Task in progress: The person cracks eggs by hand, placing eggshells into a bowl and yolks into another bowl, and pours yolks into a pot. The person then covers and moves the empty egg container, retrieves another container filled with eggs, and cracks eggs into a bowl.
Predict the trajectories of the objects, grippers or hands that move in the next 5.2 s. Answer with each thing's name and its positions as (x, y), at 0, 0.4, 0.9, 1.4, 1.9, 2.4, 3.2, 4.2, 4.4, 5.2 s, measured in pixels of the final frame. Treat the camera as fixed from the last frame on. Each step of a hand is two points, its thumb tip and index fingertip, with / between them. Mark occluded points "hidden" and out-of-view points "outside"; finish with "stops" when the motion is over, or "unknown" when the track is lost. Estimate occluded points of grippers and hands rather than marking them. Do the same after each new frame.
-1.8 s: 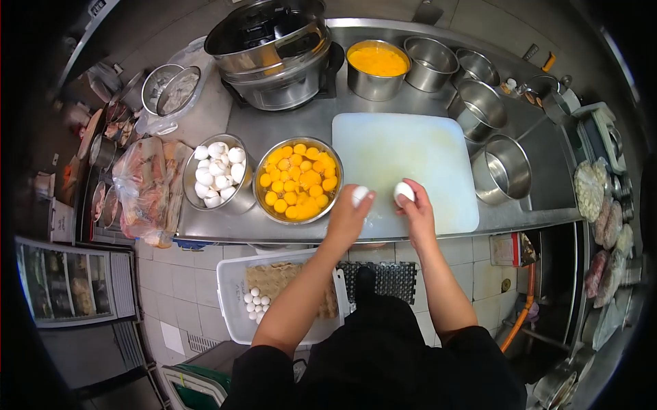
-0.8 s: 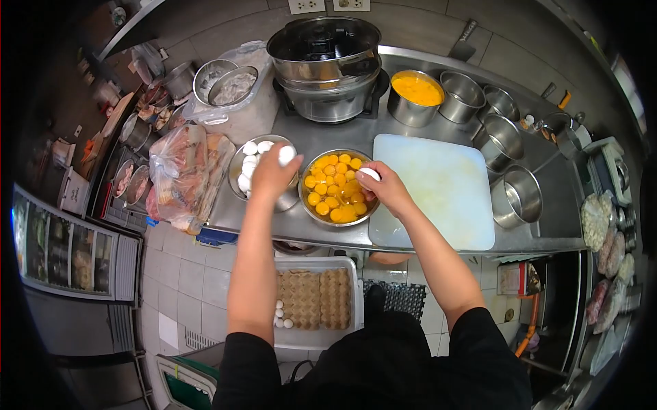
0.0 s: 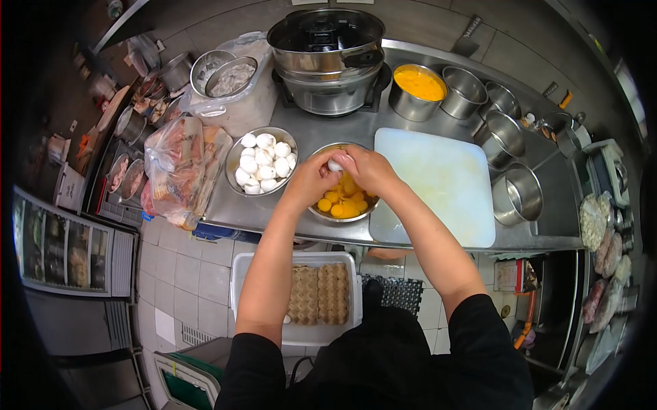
shallow steel mixing bowl: (343, 183) (343, 183) (342, 182) (346, 178) (417, 141) (496, 109) (492, 86) (498, 86) stops
white egg: (336, 164) (255, 147) hidden hidden hidden hidden hidden hidden hidden hidden
left hand: (338, 173)/(338, 153) (254, 153)/(249, 135) (301, 222)/(298, 215) (298, 223)/(296, 214) (300, 222)/(299, 213) (304, 222)/(303, 212) (306, 214)/(306, 206) stops
right hand: (338, 154)/(343, 150) (391, 178)/(393, 178) (366, 202)/(366, 208) (377, 197)/(372, 201) (455, 156)/(448, 159) (521, 124)/(514, 127) (515, 98)/(512, 102) (519, 92)/(516, 98) stops

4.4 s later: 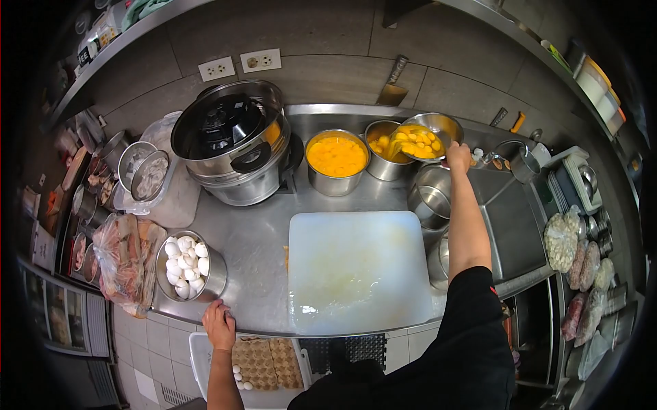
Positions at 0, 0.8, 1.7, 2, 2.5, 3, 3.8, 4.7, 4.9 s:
shallow steel mixing bowl: (428, 137) (426, 135) (424, 131) (420, 126) (426, 121) (262, 272) (255, 280) stops
white egg: hidden hidden hidden hidden hidden hidden hidden (227, 372) (247, 376)
white egg: hidden hidden hidden hidden hidden hidden hidden (256, 382) (297, 381)
right hand: (455, 139)/(455, 146) (452, 137)/(453, 142) (447, 133)/(451, 138) (442, 129)/(447, 134) (445, 136)/(450, 137) (295, 267)/(299, 270) (241, 378)/(239, 374) (259, 380)/(253, 374) (299, 385)/(298, 373)

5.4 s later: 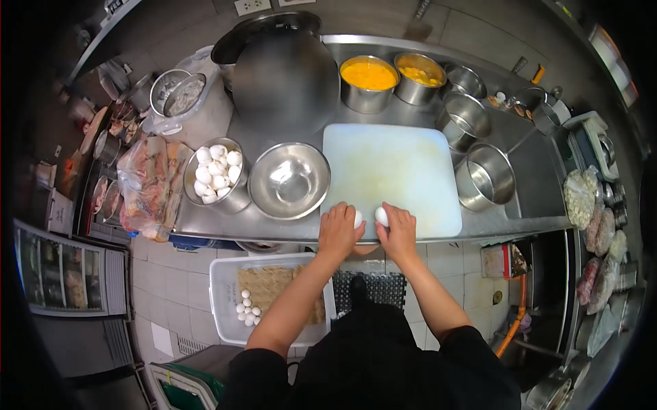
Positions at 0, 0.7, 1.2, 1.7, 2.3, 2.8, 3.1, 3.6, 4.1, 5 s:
white egg: (355, 218) (289, 180) (250, 160) hidden hidden hidden hidden hidden hidden hidden
white egg: (382, 216) (305, 174) (302, 159) (280, 172) (252, 150) hidden hidden hidden hidden hidden
left hand: (363, 221)/(353, 207) (294, 174)/(295, 178) (262, 161)/(254, 154) (283, 179)/(277, 161) (248, 162)/(247, 138) (177, 205)/(167, 188) (208, 307)/(206, 306) (241, 307)/(237, 301) (239, 307)/(236, 303) (317, 249)/(303, 234)
right hand: (381, 219)/(386, 201) (301, 182)/(292, 166) (292, 163)/(293, 145) (280, 154)/(278, 170) (250, 148)/(258, 139) (196, 169)/(198, 156) (228, 294)/(225, 288) (240, 294)/(237, 293) (242, 292)/(236, 292) (357, 236)/(359, 215)

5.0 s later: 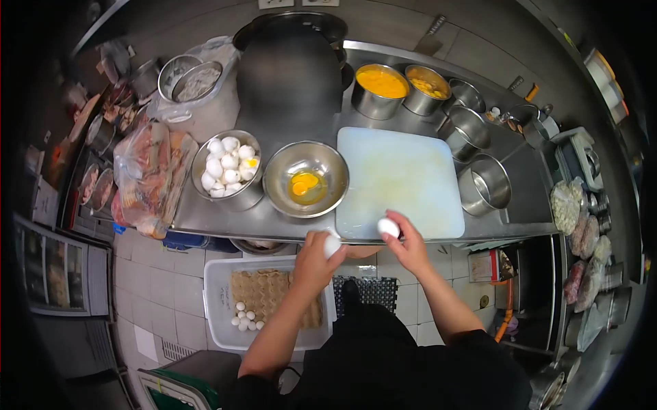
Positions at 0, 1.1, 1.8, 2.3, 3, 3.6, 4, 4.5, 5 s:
white egg: (332, 246) (307, 161) hidden hidden hidden hidden hidden hidden hidden
white egg: (388, 228) (334, 159) (311, 170) (301, 156) hidden hidden hidden hidden hidden
white egg: hidden hidden hidden hidden hidden hidden (267, 301) (379, 216) (330, 184)
white egg: hidden hidden hidden hidden hidden hidden (316, 297) (404, 215) (348, 181)
left hand: (344, 246)/(329, 231) (318, 156)/(309, 157) (317, 178)/(312, 160) (308, 166)/(301, 142) (195, 294)/(199, 294) (242, 313)/(238, 313) (268, 302)/(268, 291) (387, 216)/(377, 204) (326, 169)/(335, 180)
right hand: (384, 233)/(385, 213) (327, 164)/(322, 148) (310, 154)/(304, 170) (297, 155)/(300, 132) (267, 295)/(266, 288) (249, 312)/(244, 308) (317, 303)/(310, 289) (404, 219)/(412, 201) (339, 184)/(337, 170)

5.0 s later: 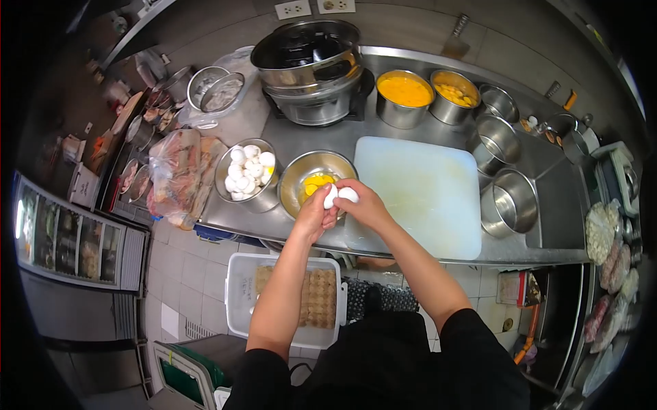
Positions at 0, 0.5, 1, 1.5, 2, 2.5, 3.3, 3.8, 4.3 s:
white egg: (331, 197) (314, 185) (242, 161) hidden hidden hidden hidden hidden hidden
white egg: (348, 195) (331, 179) (327, 181) (314, 175) (257, 157) hidden hidden hidden hidden
white egg: hidden hidden hidden hidden hidden hidden (264, 298) (356, 244) (352, 202)
white egg: hidden hidden hidden hidden hidden hidden (294, 316) (405, 244) (387, 202)
left hand: (327, 182)/(336, 193) (318, 178)/(323, 185) (256, 168)/(236, 154) (314, 186)/(316, 166) (260, 167)/(255, 148) (228, 285)/(229, 283) (263, 299)/(262, 292) (365, 248)/(355, 235) (353, 192)/(357, 199)
right hand: (337, 197)/(338, 184) (325, 184)/(321, 168) (323, 167)/(321, 176) (305, 170)/(318, 170) (250, 156)/(262, 139) (276, 293)/(272, 291) (292, 316)/(289, 313) (398, 249)/(405, 228) (383, 204)/(385, 189)

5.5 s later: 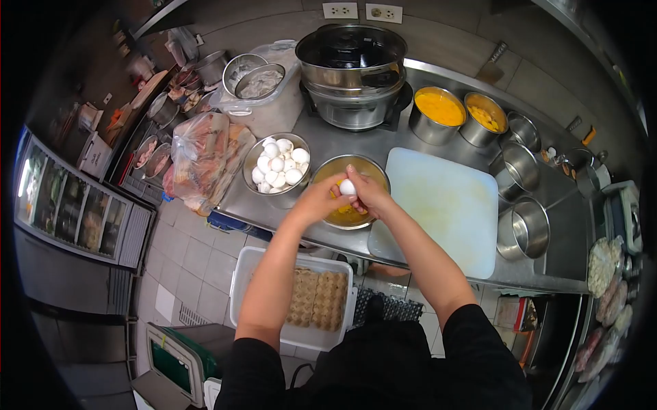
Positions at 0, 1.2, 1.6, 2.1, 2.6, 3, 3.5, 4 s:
white egg: hidden hidden hidden hidden hidden (303, 288) (410, 238) (370, 198)
white egg: hidden hidden hidden (300, 312) (328, 305) (368, 296) (433, 243) (387, 196)
left hand: (348, 195)/(345, 176) (242, 282)/(242, 278) (263, 299)/(262, 295) (265, 298)/(265, 293) (272, 300)/(269, 293) (306, 290)/(308, 282) (416, 241)/(411, 225) (370, 182)/(377, 190)
right hand: (348, 165)/(341, 186) (280, 277)/(279, 273) (267, 311)/(264, 307) (300, 312)/(297, 305) (329, 306)/(326, 299) (365, 299)/(366, 286) (430, 245)/(441, 229) (380, 197)/(378, 182)

